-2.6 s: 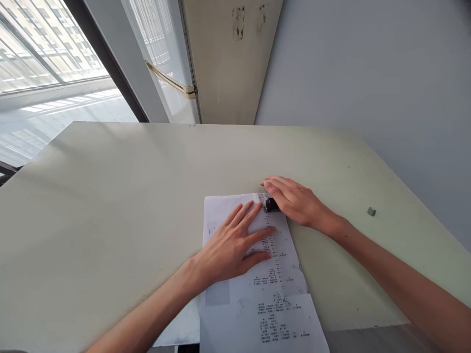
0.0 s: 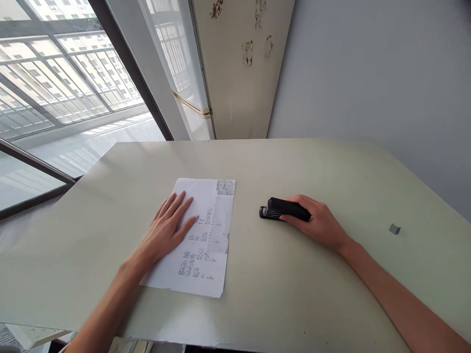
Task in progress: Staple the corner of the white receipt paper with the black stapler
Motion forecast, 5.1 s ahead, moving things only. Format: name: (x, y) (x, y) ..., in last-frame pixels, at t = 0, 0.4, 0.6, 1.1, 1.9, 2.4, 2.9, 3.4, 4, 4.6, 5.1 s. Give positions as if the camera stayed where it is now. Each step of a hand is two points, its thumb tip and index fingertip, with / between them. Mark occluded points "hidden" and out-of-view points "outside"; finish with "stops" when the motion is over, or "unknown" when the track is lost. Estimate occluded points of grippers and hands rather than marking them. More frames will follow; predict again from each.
white printed receipt paper: (197, 233) (189, 198) (191, 197) (198, 198) (316, 217) (326, 221) (326, 225) stops
black stapler: (284, 209) (285, 209) (285, 209) (285, 208) (315, 192) (301, 202) (281, 216) (251, 217) (247, 220) stops
left hand: (193, 220)/(192, 197) (184, 186)/(184, 176) (191, 187)/(190, 176) (211, 200)/(207, 183) (334, 240)/(341, 214) (332, 264)/(331, 236) (258, 225)/(254, 209) (240, 225)/(239, 219) (236, 226)/(229, 226) (191, 196)/(203, 190) (193, 187)/(209, 196)
right hand: (282, 214)/(283, 207) (283, 214)/(283, 207) (282, 214)/(283, 206) (283, 213)/(283, 207) (309, 199)/(312, 193) (297, 208)/(298, 203) (278, 222)/(278, 215) (248, 223)/(249, 218) (271, 206)/(264, 204) (272, 211)/(260, 209) (252, 228)/(250, 217)

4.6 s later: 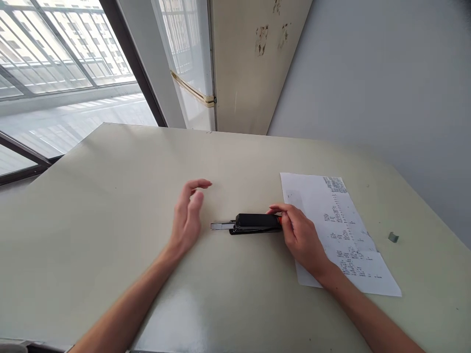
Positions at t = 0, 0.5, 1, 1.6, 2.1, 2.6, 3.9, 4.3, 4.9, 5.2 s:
black stapler: (255, 224) (255, 224) (257, 231) (260, 225) (266, 214) (266, 211) (208, 166) (206, 160) stops
narrow strip of staples: hidden hidden hidden (220, 205) (217, 208) (214, 210) (206, 207) (207, 206) (237, 210) (341, 190)
left hand: (198, 192)/(211, 187) (200, 182)/(216, 193) (213, 194)/(225, 192) (213, 196)/(220, 194) (225, 200)/(233, 192) (222, 203)/(232, 194) (201, 191)/(215, 188) (200, 190)/(217, 187) (209, 191)/(234, 193) (210, 191)/(228, 192)
right hand: (283, 213)/(270, 211) (261, 231)/(259, 219) (261, 221)/(254, 226) (265, 217)/(258, 218) (270, 218)/(270, 209) (268, 217)/(269, 207) (207, 170)/(208, 161) (223, 162)/(223, 159) (241, 213)/(236, 210) (337, 196)/(335, 193)

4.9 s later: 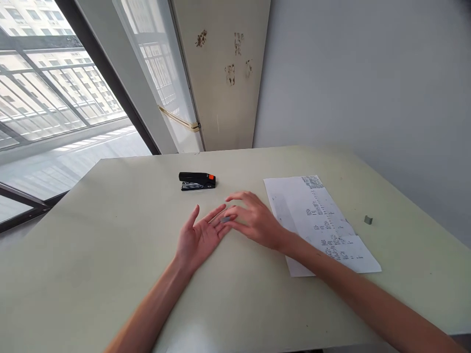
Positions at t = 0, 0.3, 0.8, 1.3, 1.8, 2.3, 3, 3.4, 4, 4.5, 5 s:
white printed receipt paper: (315, 223) (315, 223) (315, 223) (315, 223) (315, 223) (315, 223) (296, 230) (258, 246) (205, 254) (187, 245) (187, 245)
narrow strip of staples: (227, 219) (312, 188) (343, 197) stops
small block of staples: (368, 220) (368, 220) (368, 220) (368, 220) (368, 216) (342, 217) (204, 244) stops
left hand: (202, 206)/(225, 204) (203, 206)/(221, 205) (203, 207)/(216, 204) (204, 207)/(216, 205) (204, 207)/(215, 205) (204, 207)/(215, 205) (228, 217)/(232, 220) (241, 248)/(242, 222) (183, 259)/(189, 229) (156, 232)/(152, 217) (169, 207)/(164, 200)
right hand: (230, 221)/(227, 219) (313, 193)/(312, 191) (347, 200)/(347, 198) (388, 217)/(385, 214) (367, 219)/(371, 213) (344, 223)/(346, 212) (319, 246)/(322, 217) (278, 258)/(287, 221) (235, 276)/(229, 231) (266, 223)/(260, 213) (268, 221)/(262, 216)

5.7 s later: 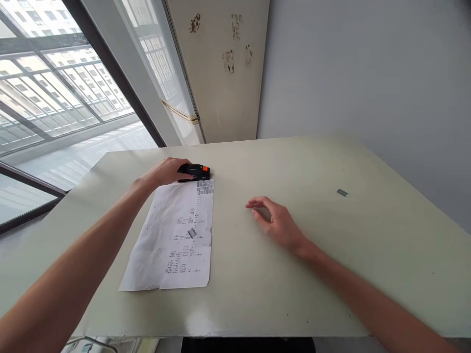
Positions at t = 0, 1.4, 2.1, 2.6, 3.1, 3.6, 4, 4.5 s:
black stapler: (194, 173) (261, 216) stops
small block of staples: (192, 233) (192, 233) (192, 233) (192, 234) (191, 235) (200, 225) (217, 211) (216, 207)
left hand: (193, 176)/(191, 169) (247, 227)/(244, 209) (244, 223)/(240, 221) (226, 224)/(224, 222) (183, 236)/(191, 226) (197, 222)/(202, 235) (216, 210)/(219, 219) (211, 209)/(218, 208)
right hand: (254, 212)/(248, 207) (273, 192)/(269, 192) (272, 195)/(265, 196) (256, 224)/(253, 216) stops

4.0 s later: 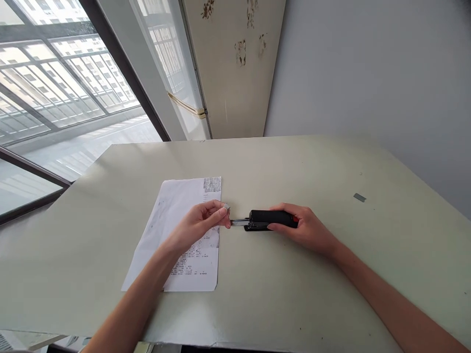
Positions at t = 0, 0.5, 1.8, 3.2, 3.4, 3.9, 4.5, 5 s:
white printed receipt paper: (181, 231) (181, 231) (181, 231) (185, 230) (188, 247) (198, 264) (224, 274) (223, 278)
black stapler: (270, 220) (270, 219) (272, 222) (278, 214) stops
small block of staples: (227, 211) (224, 206) (211, 230) hidden hidden hidden hidden hidden
left hand: (226, 209)/(228, 220) (220, 209)/(227, 207) (232, 237)/(233, 232) (197, 178)/(193, 176) (202, 187)/(193, 189) (208, 193)/(202, 202) (233, 196)/(225, 205) (231, 239)/(236, 217)
right hand: (268, 225)/(266, 219) (268, 224)/(265, 218) (269, 226)/(266, 219) (276, 218)/(275, 210) (278, 219)/(277, 211) (278, 219)/(277, 210) (277, 219)/(277, 210) (286, 203)/(279, 204)

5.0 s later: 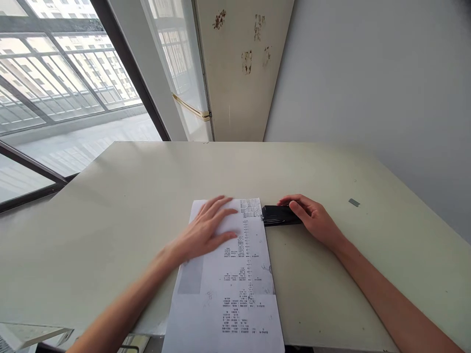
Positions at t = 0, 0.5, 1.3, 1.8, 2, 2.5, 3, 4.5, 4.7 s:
white printed receipt paper: (227, 273) (238, 283) (246, 282) (246, 282) (246, 282) (246, 282) (246, 282) (229, 290) (220, 287)
black stapler: (283, 215) (277, 215) (271, 216) (271, 215) (270, 215) (269, 216) (268, 216) (276, 218) (283, 216)
left hand: (236, 236)/(240, 215) (257, 270)/(267, 240) (264, 264)/(269, 236) stops
right hand: (289, 203)/(281, 205) (273, 189)/(268, 199) (265, 197)/(261, 201) (266, 197)/(261, 199) (265, 197)/(261, 199) (265, 199)/(260, 200) (265, 200)/(260, 202) (280, 214)/(272, 209) (289, 224)/(285, 208)

